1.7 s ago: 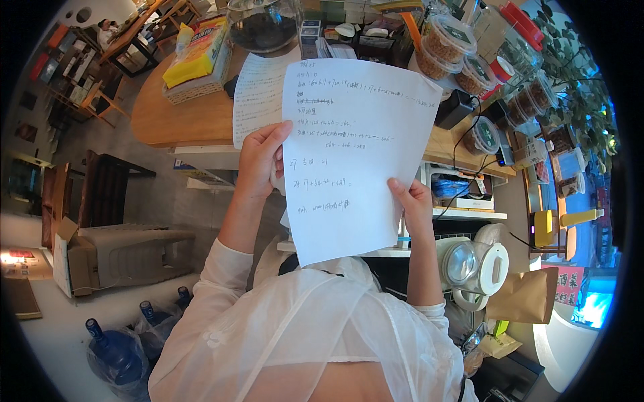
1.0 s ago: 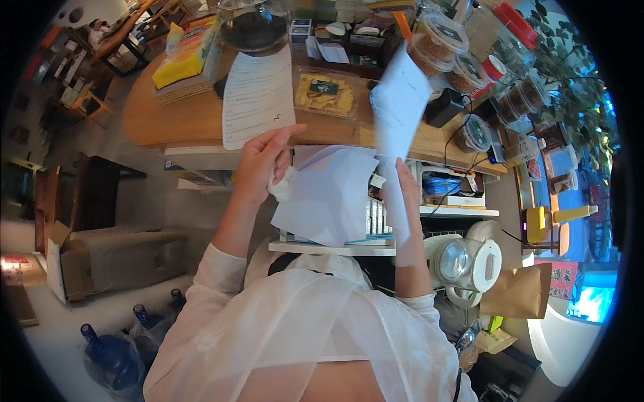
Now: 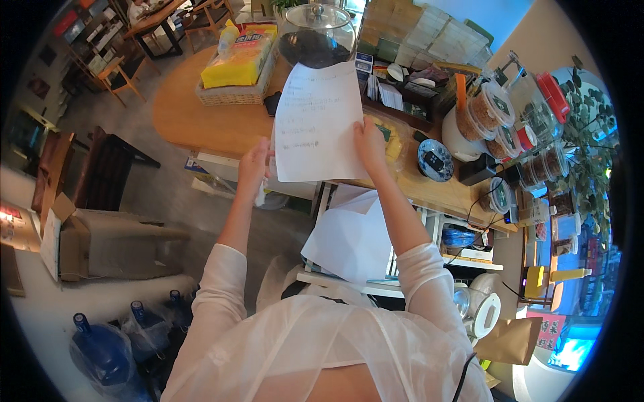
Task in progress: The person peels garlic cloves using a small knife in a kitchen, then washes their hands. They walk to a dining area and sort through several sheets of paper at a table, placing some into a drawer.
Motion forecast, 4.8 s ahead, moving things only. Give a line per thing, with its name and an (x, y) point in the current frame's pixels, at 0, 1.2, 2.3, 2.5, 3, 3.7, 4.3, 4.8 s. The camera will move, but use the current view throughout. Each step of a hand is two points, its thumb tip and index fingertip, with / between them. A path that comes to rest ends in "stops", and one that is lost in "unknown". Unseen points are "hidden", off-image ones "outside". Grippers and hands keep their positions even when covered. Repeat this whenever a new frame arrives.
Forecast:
white sheet with handwritten notes: (318, 126) (220, 153) (211, 172) (215, 177) (224, 175) (229, 173) (237, 166) (228, 171)
stack of white papers: (350, 236) (354, 230) (384, 261) (386, 257) (376, 260) (373, 275) (375, 282) (370, 246)
crumpled white tissue: (262, 193) (220, 213) (230, 231) (232, 238) (239, 235) (240, 233) (245, 228) (238, 232)
left hand: (263, 141)/(272, 146) (215, 184)/(216, 176) (221, 203)/(222, 189) (223, 209)/(225, 196) (231, 205)/(235, 190) (234, 203)/(236, 191) (241, 197)/(244, 185) (232, 202)/(234, 190)
right hand: (357, 123)/(363, 127) (390, 221)/(400, 213) (382, 283)/(377, 272) (386, 281)/(384, 269) (414, 265)/(407, 251) (383, 292)/(378, 280) (393, 298)/(387, 286) (381, 224)/(376, 218)

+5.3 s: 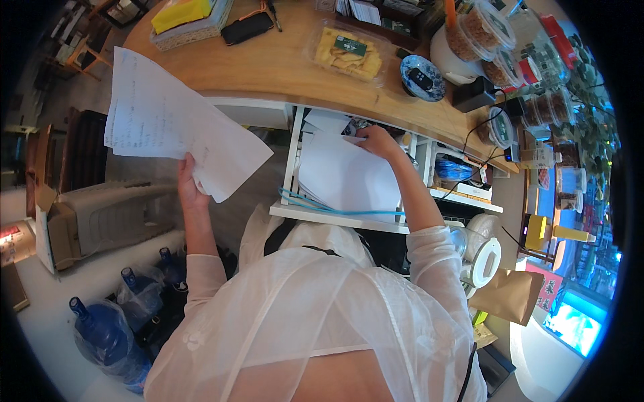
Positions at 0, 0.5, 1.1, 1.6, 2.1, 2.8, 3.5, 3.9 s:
white sheet with handwritten notes: (181, 123) (195, 102) (191, 103) (181, 110) (186, 108) (202, 89) (178, 82) (170, 81)
stack of white papers: (347, 176) (346, 168) (370, 151) (347, 162) (349, 167) (360, 133) stops
white drawer: (340, 220) (340, 220) (340, 220) (340, 220) (340, 220) (348, 220) (355, 171) (354, 156)
crumpled white tissue: (200, 184) (209, 169) (206, 167) (200, 172) (205, 167) (215, 155) (231, 161) (222, 160)
left hand: (188, 155)/(191, 142) (200, 137)/(203, 125) (196, 134)/(199, 122) (190, 141)/(192, 129) (195, 139)/(197, 127) (208, 125)/(210, 113) (200, 118)/(202, 108) (194, 126)/(197, 115)
right hand: (359, 142)/(359, 138) (387, 142)/(383, 134) (417, 132)/(415, 127) (361, 136)/(365, 125) (337, 146)/(343, 126) (361, 225)/(359, 236) (371, 184)/(375, 186) (371, 166)/(376, 169)

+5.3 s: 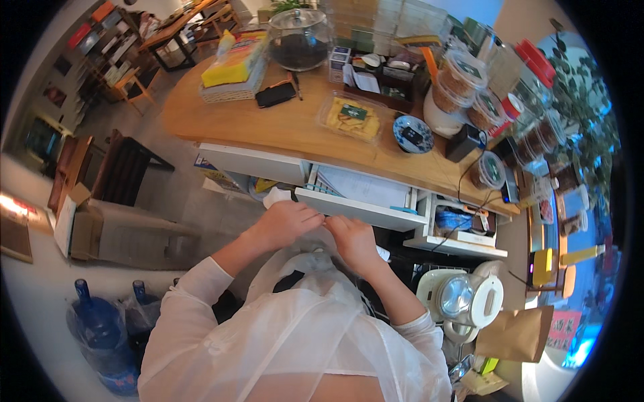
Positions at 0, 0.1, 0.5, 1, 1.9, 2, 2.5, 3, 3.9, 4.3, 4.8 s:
white sheet with handwritten notes: (324, 239) (327, 254) (232, 180) (231, 177) (242, 132) (250, 131) (238, 135) (283, 78) (238, 128) (229, 136) (223, 125)
crumpled white tissue: (276, 197) (276, 203) hidden hidden hidden hidden (216, 107) hidden hidden hidden (210, 88)
left hand: (310, 227)/(318, 219) (308, 229)/(316, 220) (188, 157)/(196, 157) (200, 156)/(209, 157) (207, 107)/(204, 104) (210, 103)/(207, 98) (236, 127)/(237, 125) (197, 84)/(204, 88) (219, 102)/(221, 97) (228, 122)/(230, 122) (223, 108)/(226, 103)
right hand: (332, 230)/(330, 223) (335, 225)/(333, 220) (450, 173)/(445, 174) (255, 156)/(255, 154) (265, 121)/(266, 121) (269, 122)/(268, 121) (250, 129)/(252, 129) (314, 82)/(316, 77) (250, 120)/(256, 119) (233, 114)/(234, 101) (229, 109)/(232, 112)

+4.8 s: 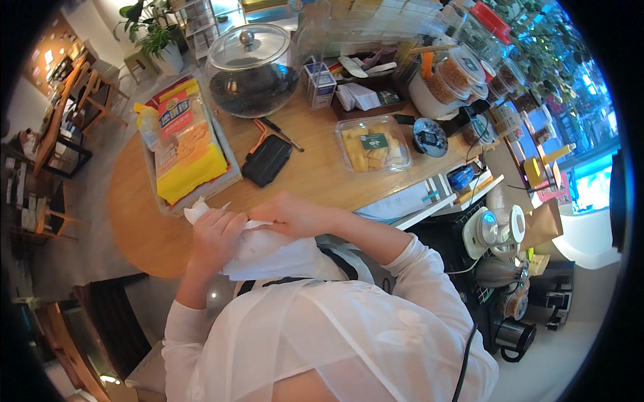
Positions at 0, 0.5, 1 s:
white sheet with handwritten notes: (267, 251) (327, 162) (258, 232)
left hand: (239, 227)/(241, 220) (127, 226)/(133, 223) (266, 209)/(244, 190)
right hand: (258, 227)/(261, 227) (327, 147)/(328, 148) (246, 198)/(241, 196)

